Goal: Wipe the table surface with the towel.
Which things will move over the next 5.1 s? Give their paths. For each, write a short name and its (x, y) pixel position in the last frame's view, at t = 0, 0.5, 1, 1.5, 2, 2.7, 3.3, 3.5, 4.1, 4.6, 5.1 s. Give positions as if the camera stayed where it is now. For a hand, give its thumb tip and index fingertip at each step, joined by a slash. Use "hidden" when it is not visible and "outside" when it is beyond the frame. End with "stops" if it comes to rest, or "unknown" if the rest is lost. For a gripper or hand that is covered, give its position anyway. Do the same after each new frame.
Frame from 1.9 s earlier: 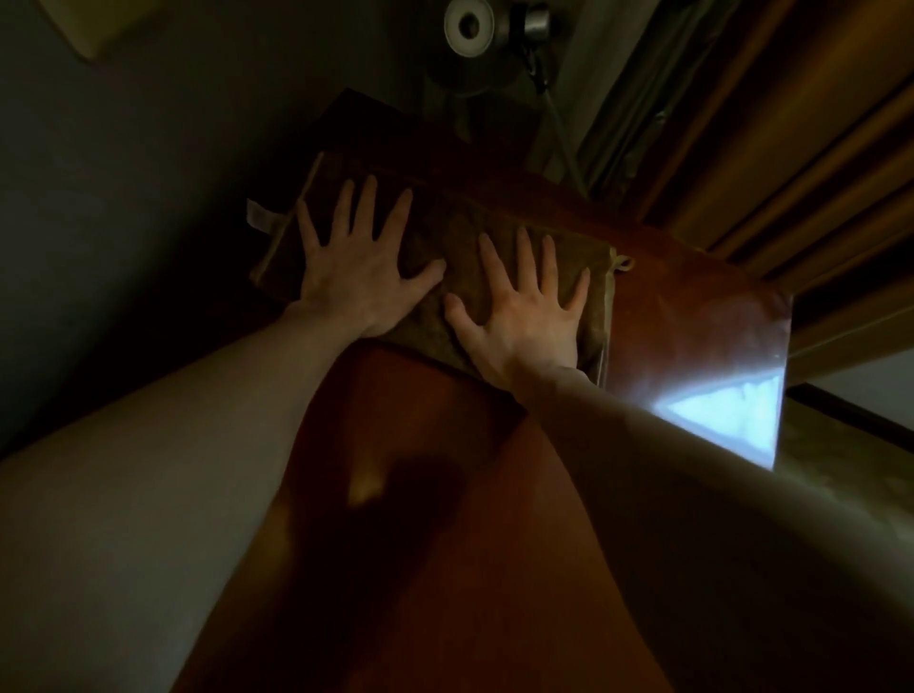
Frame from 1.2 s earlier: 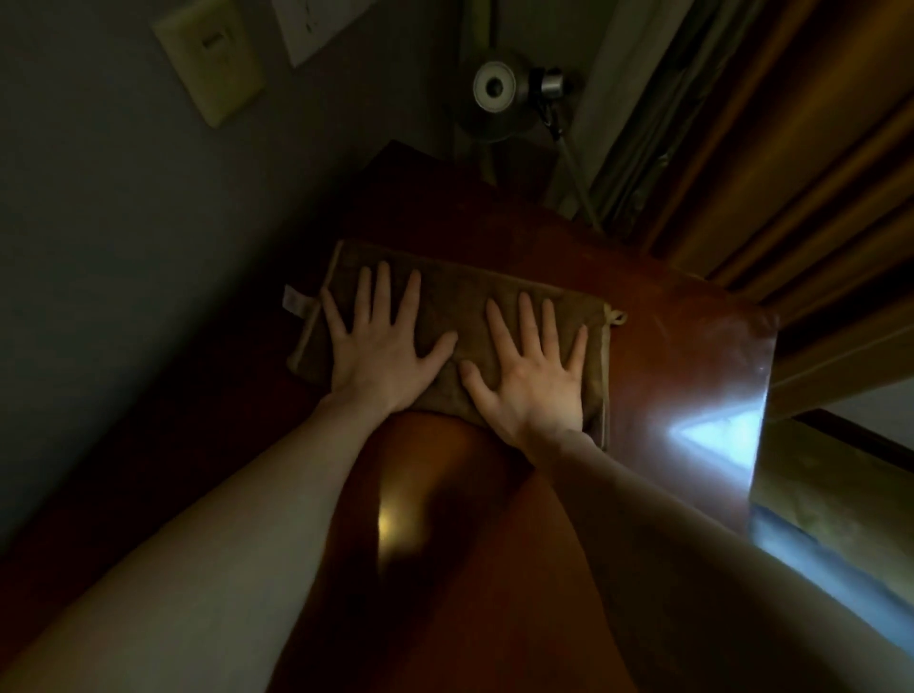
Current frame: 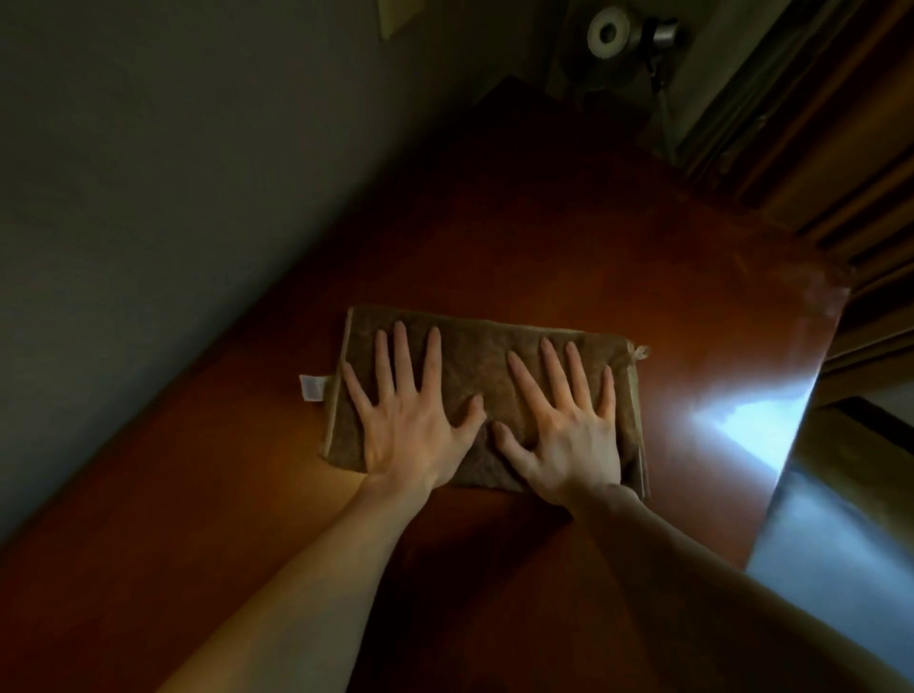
brown towel: (486, 403) (495, 281) (514, 189) (534, 141) (536, 139) (537, 330) (584, 468) (609, 438) (647, 306) (660, 217) (667, 193)
left hand: (479, 394)/(428, 332) (494, 271)/(461, 210) (513, 176)/(492, 125) (529, 125)/(511, 81) (528, 132)/(525, 96) (535, 326)/(524, 276) (586, 479)/(558, 410) (613, 442)/(589, 368) (650, 299)/(660, 242) (668, 214)/(673, 166) (677, 183)/(679, 140)
right hand: (496, 421)/(517, 354) (506, 295)/(532, 244) (518, 197)/(548, 161) (529, 145)/(557, 114) (530, 145)/(541, 113) (537, 351)/(556, 297) (595, 503)/(612, 436) (619, 463)/(645, 403) (652, 320)/(674, 276) (673, 226)/(691, 193) (681, 193)/(695, 165)

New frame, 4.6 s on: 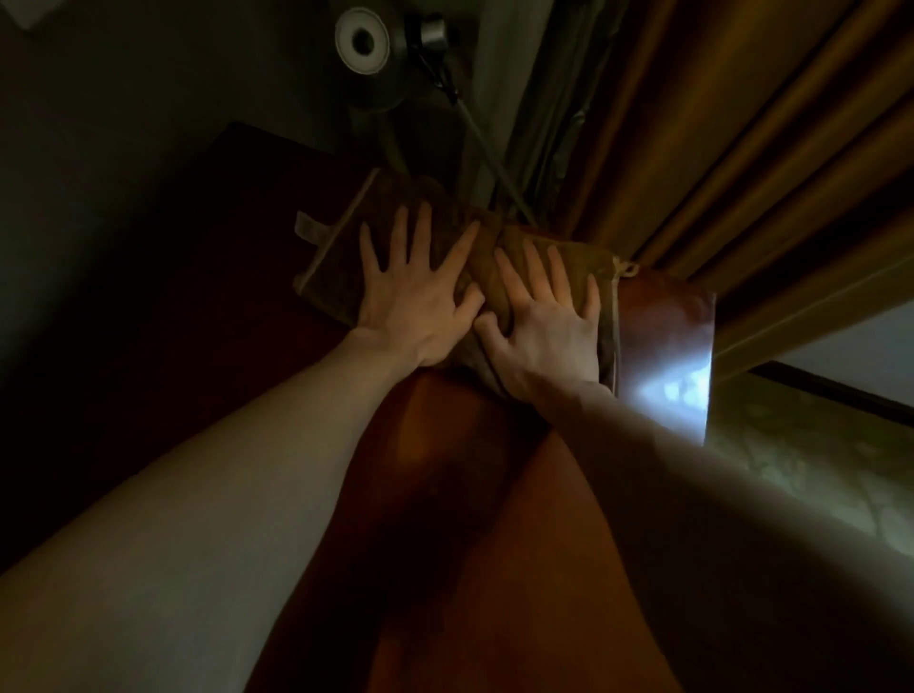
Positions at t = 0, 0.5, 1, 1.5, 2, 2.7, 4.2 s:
brown towel: (471, 289) (476, 249) (457, 435) outside (508, 618) (563, 366) (524, 490)
left hand: (480, 283)/(472, 216) (484, 235)/(474, 177) (465, 437)/(452, 350) outside/(472, 621) (530, 617)/(522, 503) (574, 370)/(564, 296) (546, 519)/(483, 436)
right hand: (484, 306)/(502, 248) (487, 254)/(502, 205) (478, 474)/(497, 386) outside/(552, 677) (523, 663)/(578, 561) (577, 396)/(612, 326) (559, 513)/(545, 405)

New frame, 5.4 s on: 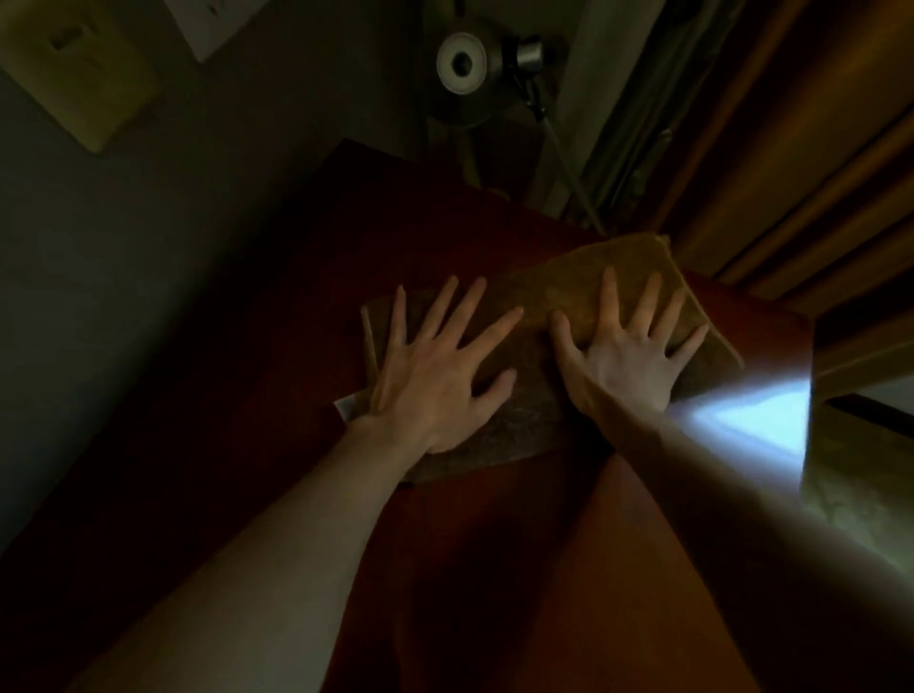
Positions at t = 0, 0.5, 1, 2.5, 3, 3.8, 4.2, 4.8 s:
brown towel: (531, 364) (418, 272) (317, 256) outside outside outside hidden hidden
left hand: (513, 368)/(517, 303) (394, 268)/(389, 213) (306, 276)/(271, 225) outside outside outside unknown
right hand: (557, 314)/(612, 271) (434, 219)/(479, 175) (319, 207)/(332, 148) outside outside outside unknown

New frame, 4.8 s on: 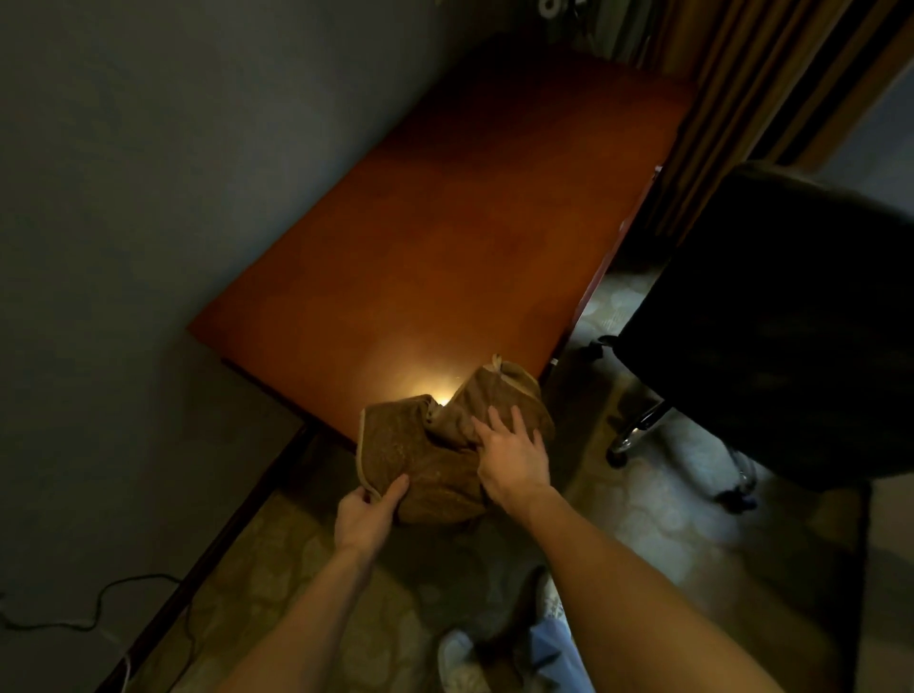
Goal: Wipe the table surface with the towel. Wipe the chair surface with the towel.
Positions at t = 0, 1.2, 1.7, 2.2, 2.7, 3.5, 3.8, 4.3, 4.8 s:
brown towel: (450, 450) (714, 460) (719, 476) (565, 540) (505, 465) (594, 332) (624, 250) (588, 302) (381, 240)
left hand: (406, 476)/(390, 487) (813, 441)/(795, 418) (660, 459)/(641, 441) (520, 447)/(501, 448) (509, 364)/(500, 337) (567, 286)/(549, 249) (567, 283)/(548, 248) (540, 268)/(534, 253) (277, 282)/(272, 277)
right hand: (479, 453)/(472, 408) (731, 464)/(645, 439) (809, 450)/(732, 428) (574, 525)/(572, 526) (493, 443)/(493, 452) (594, 321)/(615, 336) (614, 250)/(619, 254) (582, 297)/(579, 303) (351, 241)/(378, 221)

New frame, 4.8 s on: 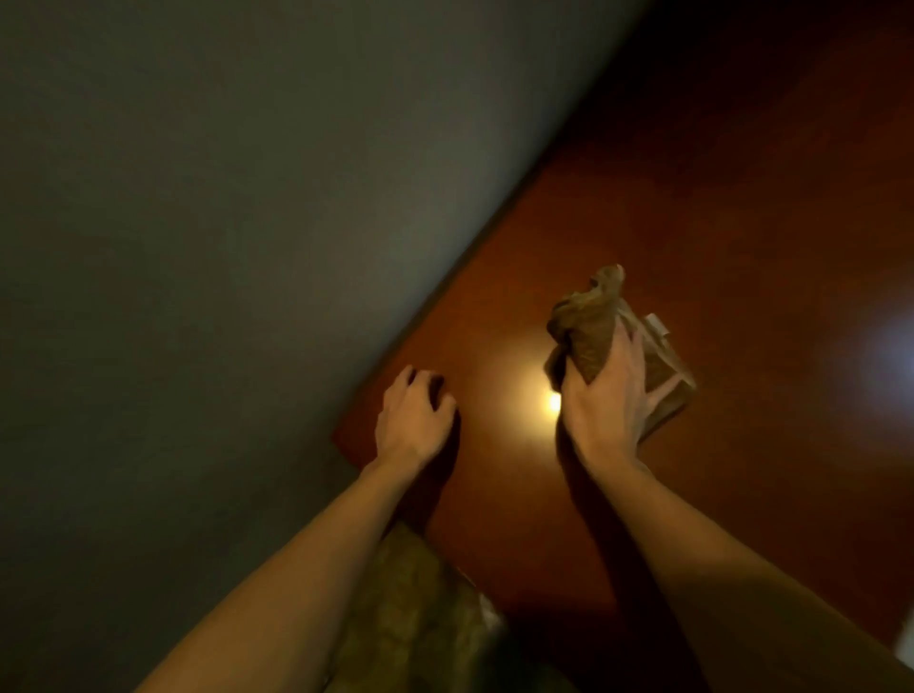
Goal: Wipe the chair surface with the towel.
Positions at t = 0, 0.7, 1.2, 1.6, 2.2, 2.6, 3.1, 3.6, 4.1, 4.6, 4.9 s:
brown towel: (614, 350) (421, 344) (427, 504) (605, 673) outside hidden hidden hidden hidden hidden hidden
left hand: (448, 392)/(436, 374) (306, 410)/(335, 416) (332, 441)/(345, 466) (419, 515)/(428, 531) outside unknown
right hand: (567, 353)/(606, 312) (388, 399)/(383, 361) (422, 575)/(409, 560) outside outside unknown

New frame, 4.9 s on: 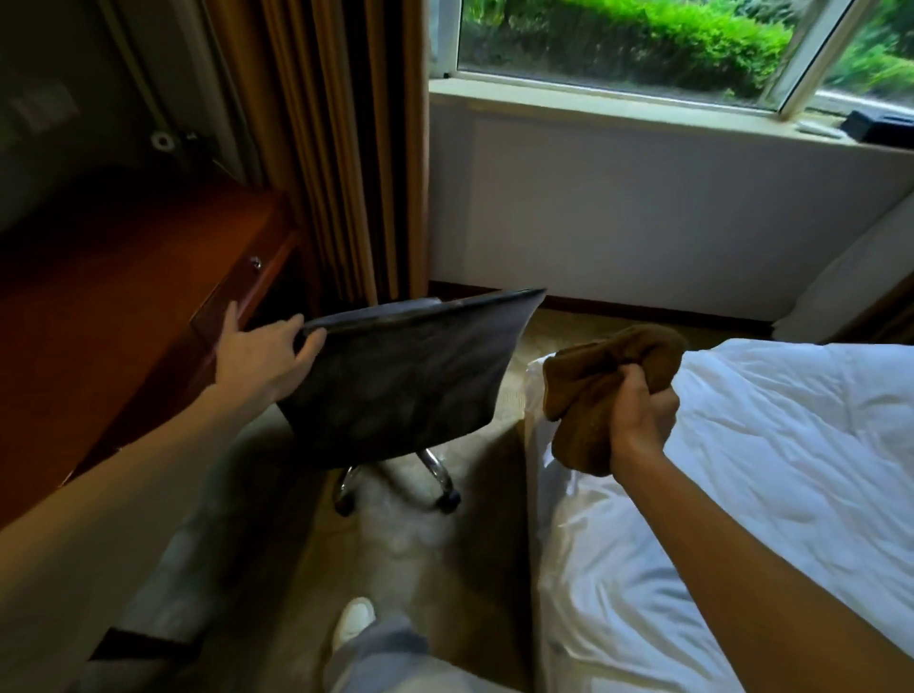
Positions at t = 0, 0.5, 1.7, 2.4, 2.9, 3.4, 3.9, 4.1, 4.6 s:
brown towel: (603, 393) (604, 321) (510, 120) (519, 166) (542, 128) (522, 181) (512, 211) (512, 158) (524, 202)
black office chair: (400, 379) (453, 344) (482, 278) (476, 286) (474, 286) (461, 287) stops
left hand: (318, 326)/(297, 315) (482, 330)/(454, 325) (545, 185)/(492, 207) (553, 218)/(484, 197) (558, 260)/(497, 234) (539, 277)/(492, 245) (543, 265)/(492, 238) (548, 284)/(495, 255) (560, 270)/(492, 251)
right hand: (636, 360)/(630, 367) (622, 296)/(621, 300) (526, 135)/(512, 109) (527, 187)/(512, 191) (549, 114)/(544, 111) (524, 202)/(513, 208) (525, 222)/(508, 224) (525, 162)/(512, 161) (533, 232)/(512, 233)

